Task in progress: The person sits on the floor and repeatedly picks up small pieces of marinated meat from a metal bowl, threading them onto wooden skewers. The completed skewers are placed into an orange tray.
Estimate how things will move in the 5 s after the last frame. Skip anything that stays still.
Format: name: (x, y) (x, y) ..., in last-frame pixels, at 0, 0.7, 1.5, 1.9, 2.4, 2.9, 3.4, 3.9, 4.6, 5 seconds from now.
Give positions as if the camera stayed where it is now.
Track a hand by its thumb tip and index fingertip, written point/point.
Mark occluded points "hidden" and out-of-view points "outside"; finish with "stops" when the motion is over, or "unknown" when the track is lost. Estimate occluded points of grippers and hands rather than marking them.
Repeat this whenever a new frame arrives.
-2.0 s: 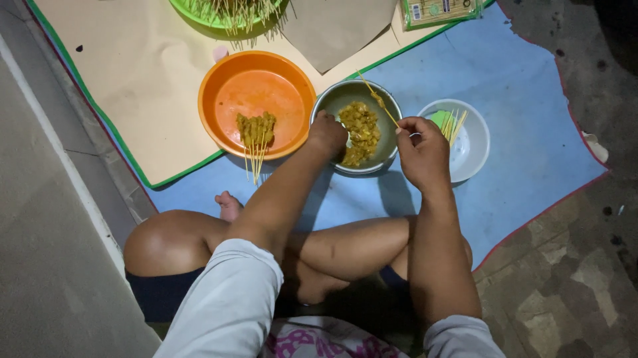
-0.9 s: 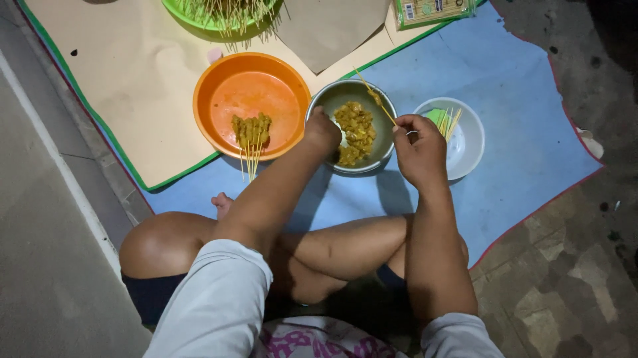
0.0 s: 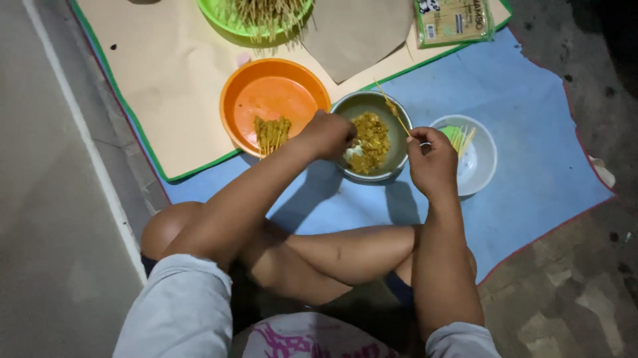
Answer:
wooden skewer with meat: (394, 108) (371, 118) (344, 131) (331, 137) (330, 136) (327, 136) (325, 134) (324, 137) (327, 137) (327, 144)
marinated meat piece: hidden (273, 95) (284, 101) (284, 104) (283, 101) (282, 103) (287, 108) (288, 109) (289, 114) (293, 125)
left hand: (351, 143)/(349, 141) (270, 92)/(277, 97) (277, 100)/(290, 99) (275, 98)/(286, 107) (286, 102)/(289, 99) (290, 104)/(289, 102) (286, 105)/(290, 102) (291, 108)/(292, 108) (293, 113)/(292, 113) (295, 128)/(295, 128)
right hand: (412, 139)/(410, 135) (392, 146)/(390, 142) (368, 155)/(365, 149) (355, 158)/(352, 152) (356, 158)/(351, 153) (353, 158)/(348, 153) (352, 157)/(347, 152) (350, 158)/(346, 153) (356, 156)/(351, 151) (358, 156)/(352, 151)

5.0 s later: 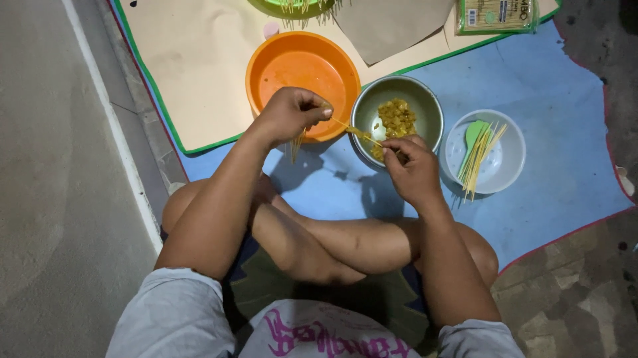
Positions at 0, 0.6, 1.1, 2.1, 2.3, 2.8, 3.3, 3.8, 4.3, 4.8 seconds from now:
marinated meat piece: (324, 108) (327, 100) (328, 100) (332, 104) (332, 103) (324, 90) (328, 92) (331, 95) (332, 96) (333, 100)
left hand: (327, 112)/(325, 112) (324, 109)/(327, 89) (328, 109)/(326, 86) (337, 105)/(330, 105) (336, 100)/(333, 101) (327, 88)/(326, 87) (330, 91)/(330, 91) (334, 94)/(332, 94) (335, 97)/(333, 99) (337, 99)/(333, 102)

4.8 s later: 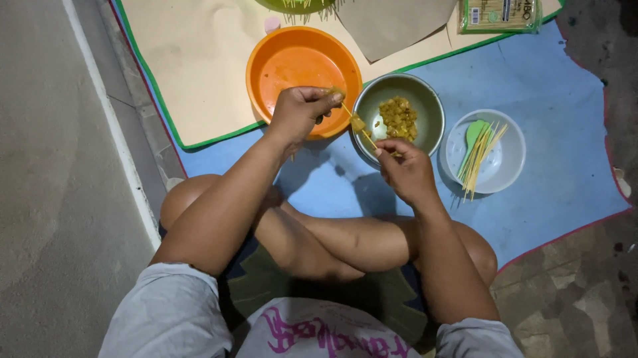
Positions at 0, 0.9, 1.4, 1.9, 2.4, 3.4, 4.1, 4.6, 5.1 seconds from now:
wooden skewer with meat: (357, 122) (355, 121) (354, 122) (354, 122) (354, 121) (355, 121) (353, 121) (358, 116) (437, 90)
marinated meat piece: (337, 95) (338, 95) (338, 96) (340, 97) (345, 103) (348, 107) (345, 106) (350, 101) (435, 73)
left hand: (340, 95)/(336, 98) (339, 88)/(337, 88) (337, 89)/(337, 91) (340, 92)/(341, 94) (347, 100)/(346, 103) (361, 115)/(350, 125) (349, 112)/(342, 111) (335, 92)/(341, 89) (358, 117)/(359, 101)
right hand: (380, 149)/(378, 143) (379, 151)/(374, 146) (376, 152)/(372, 147) (375, 153)/(370, 147) (374, 151)/(364, 148) (371, 152)/(364, 148) (369, 152)/(362, 149) (375, 148)/(368, 145) (444, 128)/(439, 124)

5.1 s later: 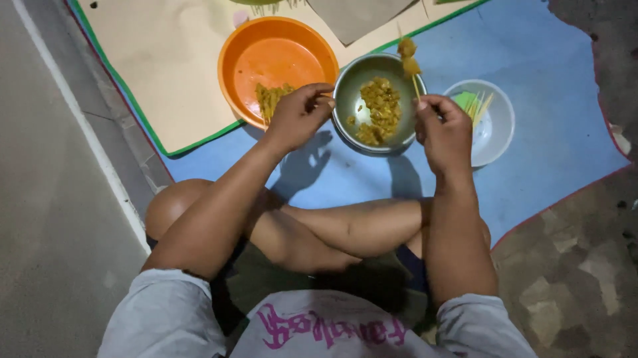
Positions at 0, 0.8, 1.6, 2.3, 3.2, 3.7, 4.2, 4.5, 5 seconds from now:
wooden skewer with meat: (410, 66) (444, 57) (449, 59) (450, 56) (443, 56) (447, 58) (443, 62) stops
marinated meat piece: (406, 49) (442, 37) (447, 38) (448, 37) (441, 37) (445, 39) (442, 44) stops
left hand: (333, 103)/(332, 87) (369, 109)/(381, 80) (396, 114)/(395, 113) (408, 115)/(400, 116) (390, 91)/(384, 90) (367, 98)/(370, 87) (376, 126)/(371, 121) (370, 130)/(369, 114) (379, 130)/(373, 128)
right hand: (421, 105)/(416, 101) (452, 96)/(445, 94) (457, 101)/(449, 94) (457, 100)/(450, 93) (454, 101)/(446, 94) (459, 102)/(450, 95) (456, 104)/(447, 98) (453, 103)/(444, 95) (452, 102)/(443, 94)

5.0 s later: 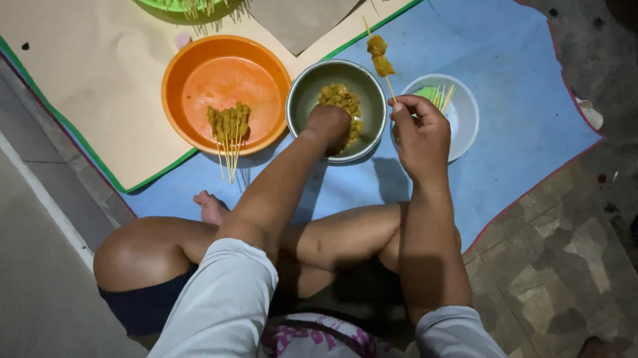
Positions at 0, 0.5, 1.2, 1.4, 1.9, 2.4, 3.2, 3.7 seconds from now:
wooden skewer with meat: (382, 64) (385, 64) (388, 60) (386, 61) (366, 77) (316, 116) (301, 119) (302, 119)
marinated meat piece: (376, 46) (379, 47) (383, 43) (380, 44) (359, 61) (302, 104) (290, 108) (290, 108)
marinated meat piece: hidden hidden (338, 90) (337, 83) (300, 74) (250, 83) (251, 94) (254, 96)
left hand: (344, 136)/(339, 135) (357, 130)/(346, 125) (339, 92)/(339, 95) (338, 83)/(338, 79) (301, 87)/(304, 67) (244, 84)/(254, 72) (253, 98)/(255, 86) (256, 100)/(260, 92)
right hand: (399, 108)/(390, 101) (403, 108)/(393, 102) (407, 106)/(397, 100) (405, 106)/(395, 100) (388, 112)/(381, 112) (344, 139)/(342, 135) (334, 141)/(329, 135) (334, 140)/(330, 136)

